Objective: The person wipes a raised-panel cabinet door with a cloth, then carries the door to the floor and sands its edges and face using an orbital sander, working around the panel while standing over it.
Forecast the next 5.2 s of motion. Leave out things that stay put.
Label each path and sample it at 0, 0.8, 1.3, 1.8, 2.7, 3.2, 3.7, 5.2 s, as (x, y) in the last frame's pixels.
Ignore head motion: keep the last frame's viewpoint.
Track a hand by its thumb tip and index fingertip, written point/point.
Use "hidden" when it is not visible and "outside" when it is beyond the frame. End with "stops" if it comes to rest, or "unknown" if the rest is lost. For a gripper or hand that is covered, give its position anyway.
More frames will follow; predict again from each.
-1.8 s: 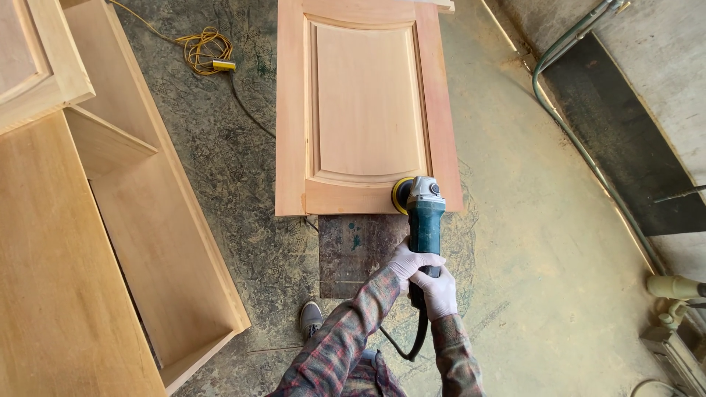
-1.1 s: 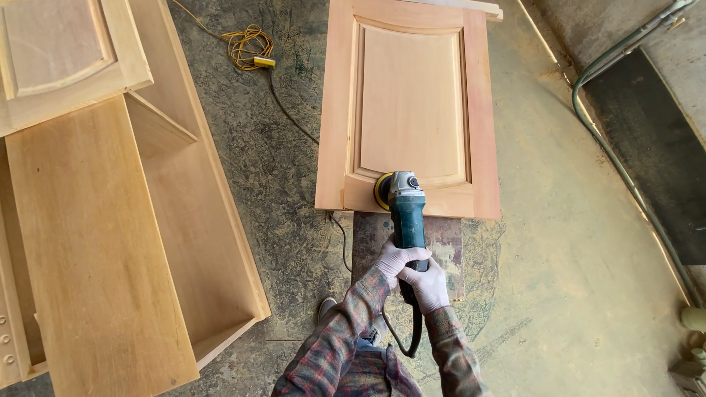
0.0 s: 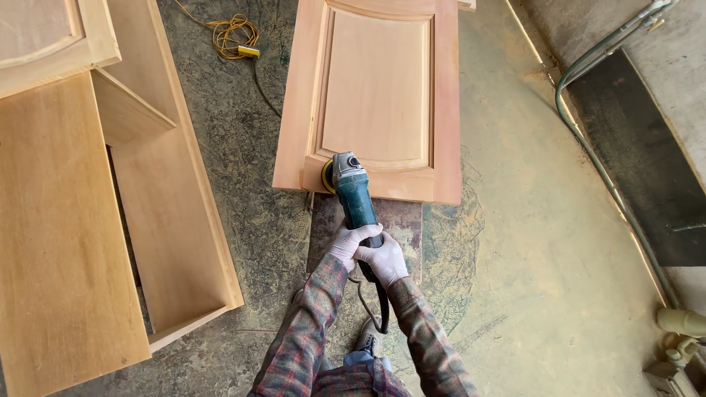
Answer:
teal orbital sander with yellow pad: (356, 203) (480, 224) (474, 226) (437, 216) (363, 205) (332, 199) (316, 195) (448, 215)
left hand: (377, 227)/(370, 214) (495, 251)/(485, 236) (490, 255)/(479, 239) (452, 245)/(444, 233) (383, 232)/(377, 220) (355, 222)/(349, 209) (339, 218)/(334, 206) (464, 246)/(457, 232)
right hand: (355, 250)/(367, 241) (471, 265)/(474, 263) (462, 268)/(465, 265) (427, 260)/(432, 257) (357, 252)/(367, 244) (333, 246)/(343, 235) (319, 243)/(332, 232) (437, 259)/(443, 255)

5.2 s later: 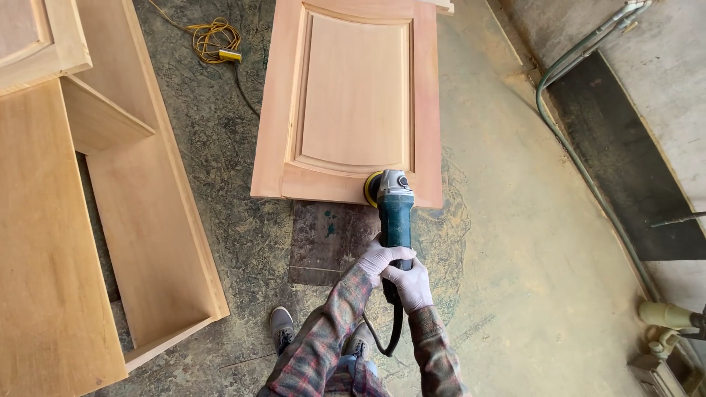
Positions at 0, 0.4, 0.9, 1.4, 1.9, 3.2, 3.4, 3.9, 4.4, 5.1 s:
teal orbital sander with yellow pad: (394, 221) (435, 228) (374, 217) (294, 213) (245, 207) (305, 209) (321, 219) (384, 223) (410, 218) (374, 217)
left hand: (410, 252)/(405, 238) (450, 259)/(442, 242) (394, 248)/(387, 232) (316, 242)/(313, 229) (271, 229)/(269, 216) (327, 237)/(323, 224) (341, 248)/(337, 232) (404, 253)/(396, 236) (430, 237)/(424, 230) (392, 236)/(388, 230)
right hand: (383, 268)/(391, 262) (423, 272)/(427, 269) (367, 266)/(373, 262) (290, 264)/(301, 256) (247, 260)/(263, 246) (302, 261)/(315, 252) (316, 270)/(328, 261) (378, 273)/(385, 268) (405, 269)/(409, 264) (368, 269)/(374, 262)

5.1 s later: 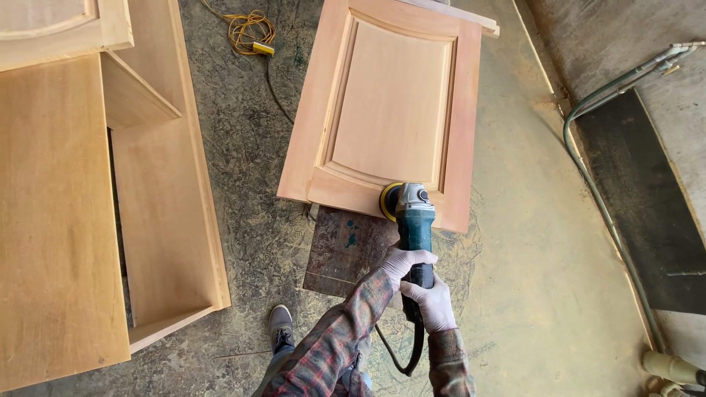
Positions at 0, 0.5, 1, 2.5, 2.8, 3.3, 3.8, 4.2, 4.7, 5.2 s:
teal orbital sander with yellow pad: (414, 234) (358, 214) (313, 206) (441, 251) (390, 242) (323, 218) (372, 231) (353, 227) (378, 224) (405, 232)
left hand: (431, 256)/(425, 249) (376, 235)/(373, 230) (329, 224)/(329, 220) (459, 273)/(452, 265) (408, 264)/(406, 263) (344, 237)/(345, 234) (391, 252)/(388, 250) (373, 248)/(371, 247) (397, 246)/(395, 244) (423, 255)/(418, 251)
right hand: (402, 286)/(408, 280) (347, 267)/(356, 260) (304, 258)/(316, 251) (431, 302)/(434, 294) (382, 296)/(390, 286) (322, 274)/(334, 263) (364, 286)/(373, 278) (350, 284)/(360, 275) (371, 278)/(380, 270) (396, 286)/(402, 279)

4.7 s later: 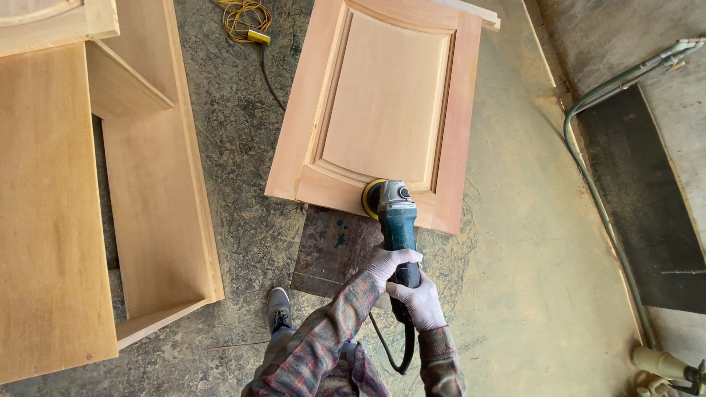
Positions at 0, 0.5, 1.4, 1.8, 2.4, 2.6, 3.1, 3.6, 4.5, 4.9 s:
teal orbital sander with yellow pad: (397, 232) (424, 241) (454, 251) (445, 247) (405, 239) (394, 235) (366, 216) (333, 202) (313, 183) (310, 194)
left hand: (416, 255)/(413, 252) (443, 266)/(436, 262) (471, 276)/(463, 269) (461, 272)/(454, 265) (423, 262)/(417, 256) (411, 258)/(407, 255) (385, 238)/(380, 233) (353, 222)/(353, 220) (330, 202)/(331, 201) (328, 213)/(330, 213)
right hand: (389, 287)/(397, 278) (413, 297)/(419, 289) (439, 302)/(442, 297) (430, 298)/(434, 293) (393, 292)/(399, 285) (383, 288)/(390, 280) (358, 270)/(366, 262) (329, 256)/(340, 250) (306, 236)/(319, 230) (304, 249)/(318, 240)

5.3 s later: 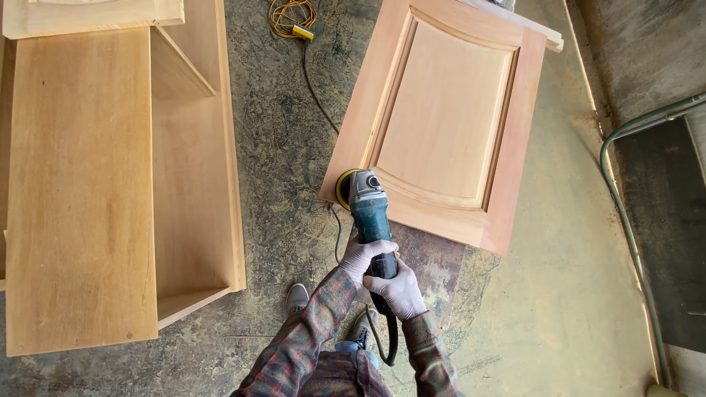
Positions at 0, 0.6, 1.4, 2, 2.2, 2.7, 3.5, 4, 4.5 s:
teal orbital sander with yellow pad: (372, 222) (371, 209) (372, 204) (370, 219) (374, 216) (385, 218) (427, 240) (485, 270) (519, 275)
left hand: (391, 245)/(388, 239) (391, 229)/(386, 220) (392, 226)/(387, 219) (392, 241)/(385, 227) (394, 237)/(387, 227) (405, 240)/(401, 236) (446, 268)/(440, 258) (503, 301)/(494, 289) (536, 305)/(524, 293)
right hand: (366, 281)/(376, 267) (366, 266)/(376, 255) (368, 261)/(376, 251) (366, 278)/(376, 265) (370, 274)/(379, 263) (379, 275)/(388, 265) (413, 297)/(420, 288) (466, 326)/(469, 317) (499, 328)/(499, 320)

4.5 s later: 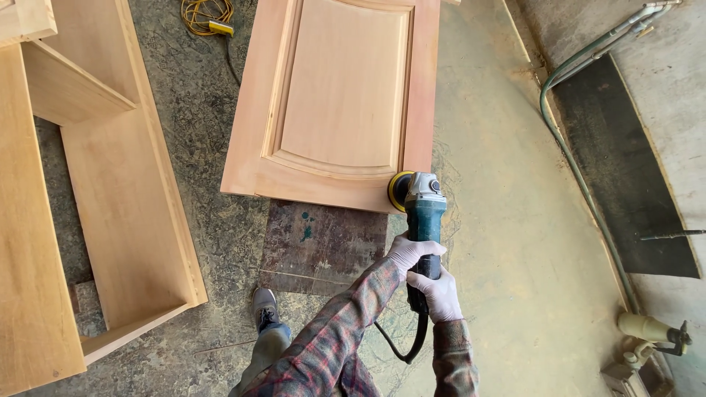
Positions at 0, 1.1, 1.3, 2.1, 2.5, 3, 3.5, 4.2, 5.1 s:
teal orbital sander with yellow pad: (422, 224) (377, 212) (363, 210) (294, 198) (269, 195) (302, 196) (278, 191) (264, 183) (262, 165)
left hand: (440, 247)/(433, 240) (396, 232)/(392, 228) (382, 228)/(380, 228) (315, 215)/(316, 213) (290, 209)/(294, 206) (321, 212)/(321, 208) (300, 206)/(301, 204) (289, 195)/(288, 191) (283, 177)/(282, 172)
right hand: (409, 276)/(413, 270) (372, 267)/(379, 258) (358, 262)/(366, 255) (293, 252)/(305, 243) (274, 249)/(287, 237) (302, 250)/(313, 241) (283, 246)/(295, 234) (273, 238)/(284, 224) (273, 219)/(284, 209)

